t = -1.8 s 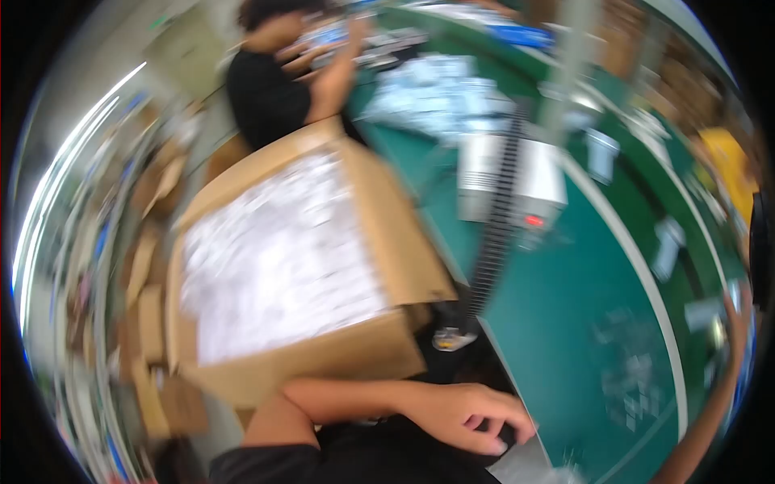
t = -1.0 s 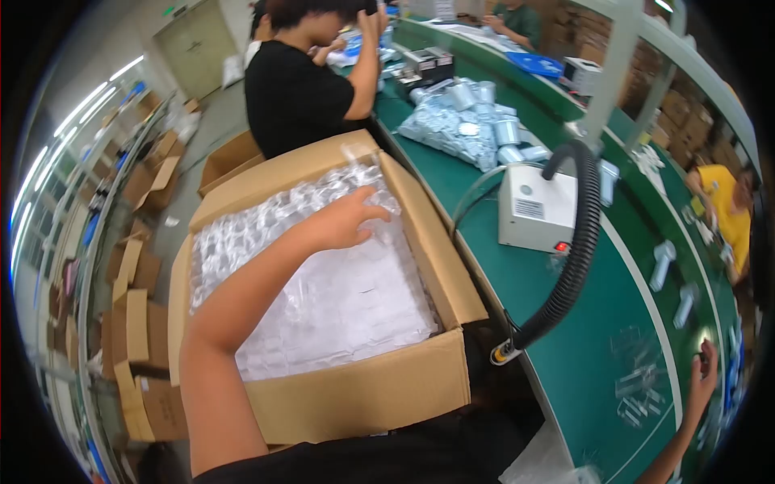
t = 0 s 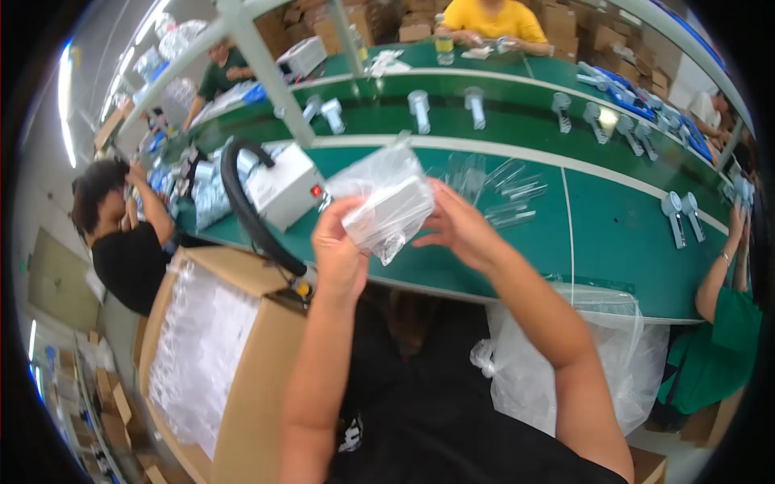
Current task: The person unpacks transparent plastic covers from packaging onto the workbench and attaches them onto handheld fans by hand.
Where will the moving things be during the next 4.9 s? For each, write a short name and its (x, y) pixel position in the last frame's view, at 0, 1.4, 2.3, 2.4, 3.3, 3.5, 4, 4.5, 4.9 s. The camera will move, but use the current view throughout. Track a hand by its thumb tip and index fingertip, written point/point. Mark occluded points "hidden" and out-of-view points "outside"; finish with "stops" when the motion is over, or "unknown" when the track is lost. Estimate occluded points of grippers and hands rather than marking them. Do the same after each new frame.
clear plastic packaging bag: (381, 194) (386, 162) (363, 188) (365, 192) (396, 185) (392, 185) (412, 133) (583, 352) hidden
bunch of transparent plastic covers: (389, 215) (365, 211) (386, 203) (387, 207) (380, 199) (378, 198) (387, 200) (387, 198) (379, 192)
left hand: (363, 221)/(355, 203) (346, 217)/(354, 205) (365, 207)/(366, 198) (365, 208)/(367, 198) (360, 211)/(356, 198) (355, 211)/(354, 197) (355, 206)/(357, 195) (384, 222)/(374, 197) (383, 233)/(363, 202)
right hand: (429, 194)/(414, 187) (384, 107)/(386, 118) (328, 178)/(335, 167) (331, 187)/(336, 176) (366, 167)/(376, 165) (366, 166)/(376, 167) (406, 81)/(415, 87) (573, 353)/(575, 352) (549, 346)/(560, 327)

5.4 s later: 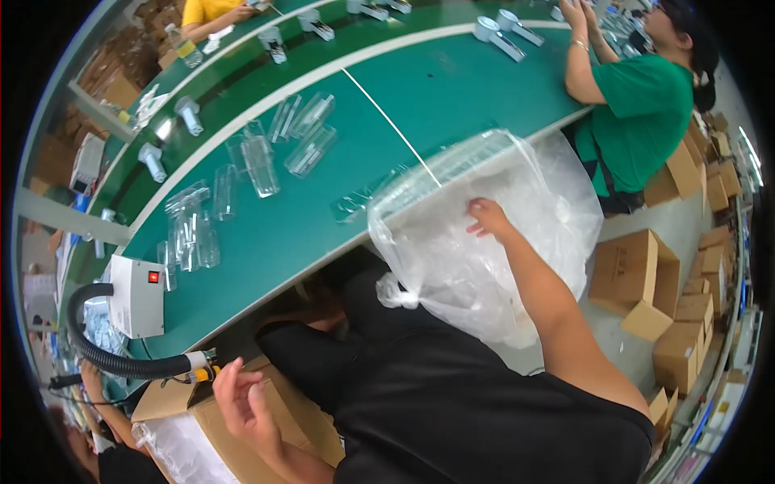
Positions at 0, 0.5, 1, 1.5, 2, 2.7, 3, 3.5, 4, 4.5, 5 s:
light blue handheld fan: hidden hidden hidden hidden hidden outside outside outside outside (247, 16) (221, 29)
left hand: (252, 387)/(234, 364) (219, 472)/(202, 460) outside outside outside (260, 256)/(258, 242) (269, 249)/(266, 234) (272, 255)/(265, 237) stops
right hand: (469, 215)/(466, 208) (476, 220)/(479, 204) (488, 213)/(484, 197) (475, 212)/(487, 223) (382, 159)/(409, 168) (319, 80)/(331, 88) (320, 83)/(331, 90) (323, 85)/(332, 92) (319, 72)/(319, 72) (254, 11)/(256, 25) (240, 54)/(243, 52)

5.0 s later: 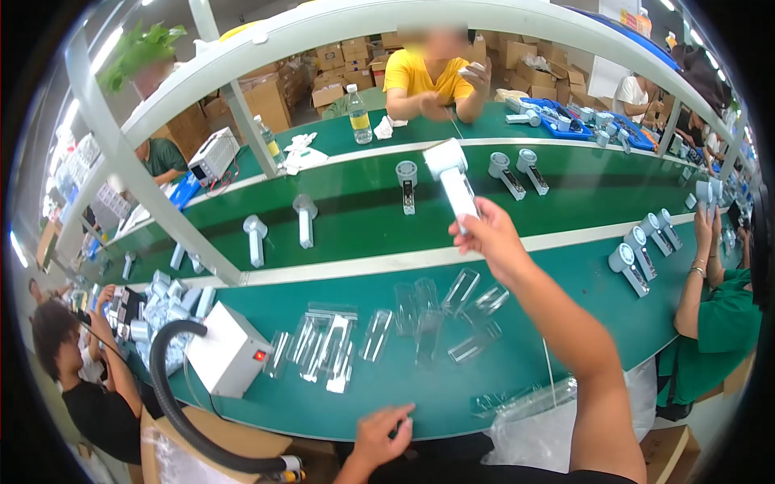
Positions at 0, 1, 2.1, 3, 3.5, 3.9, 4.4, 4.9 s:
light blue handheld fan: (454, 179) (340, 459) (346, 482) (339, 483) (344, 479) (354, 477) stops
right hand: (460, 218)/(457, 209) outside/(384, 437) outside/(382, 447) (394, 479)/(380, 459) (394, 479)/(386, 457) (402, 478)/(396, 460) (408, 471)/(398, 462) (397, 482)/(395, 455)

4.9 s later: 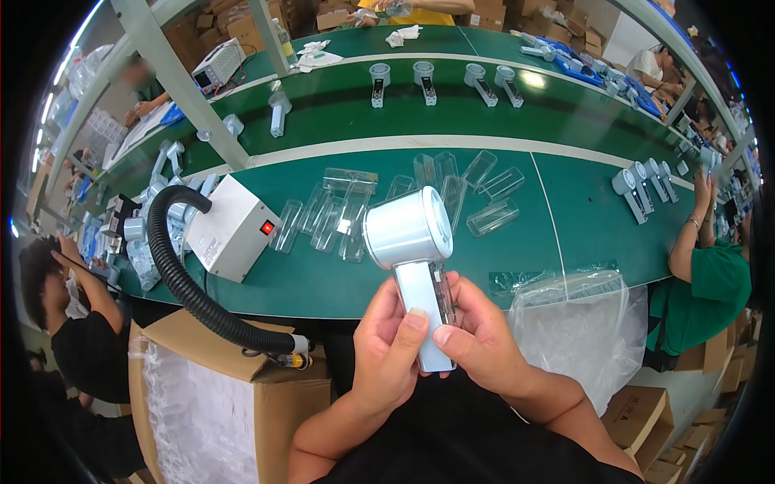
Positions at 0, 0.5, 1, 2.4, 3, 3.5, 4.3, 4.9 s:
light blue handheld fan: (417, 263) (424, 258) (455, 260) (462, 273) (469, 272) (471, 283) (458, 369) outside
left hand: (419, 309)/(427, 272) (420, 296)/(427, 264) (446, 302)/(462, 265) (455, 340)/(470, 280) (466, 344)/(474, 273) (473, 348)/(475, 283) (455, 389)/(450, 330) outside/(465, 470)
right hand: (433, 328)/(425, 301) (429, 305)/(419, 278) (480, 244)/(463, 180) (473, 256)/(464, 207) (494, 240)/(465, 202) (506, 262)/(465, 204) (465, 396)/(440, 341) outside/(455, 481)

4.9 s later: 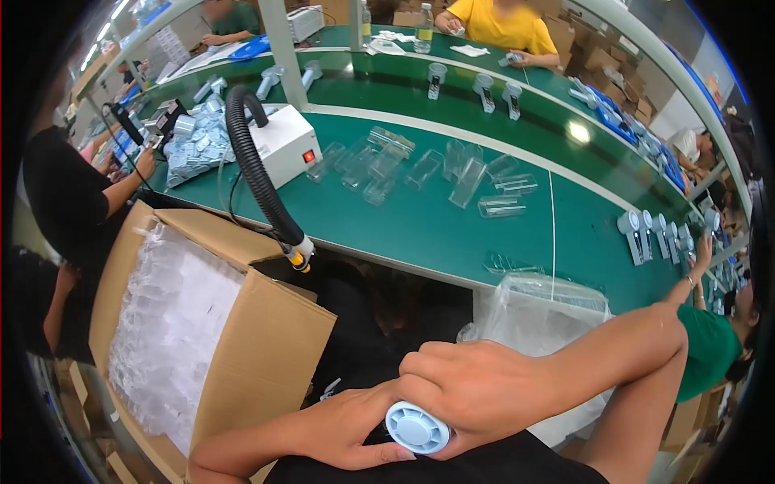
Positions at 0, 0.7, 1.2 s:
light blue handheld fan: (417, 427) (452, 386) (471, 394)
left hand: (412, 456)/(422, 395) (442, 422)/(432, 376) (452, 419)/(436, 393)
right hand: (427, 433)/(412, 390) (453, 414)/(453, 360) (459, 435)/(465, 375)

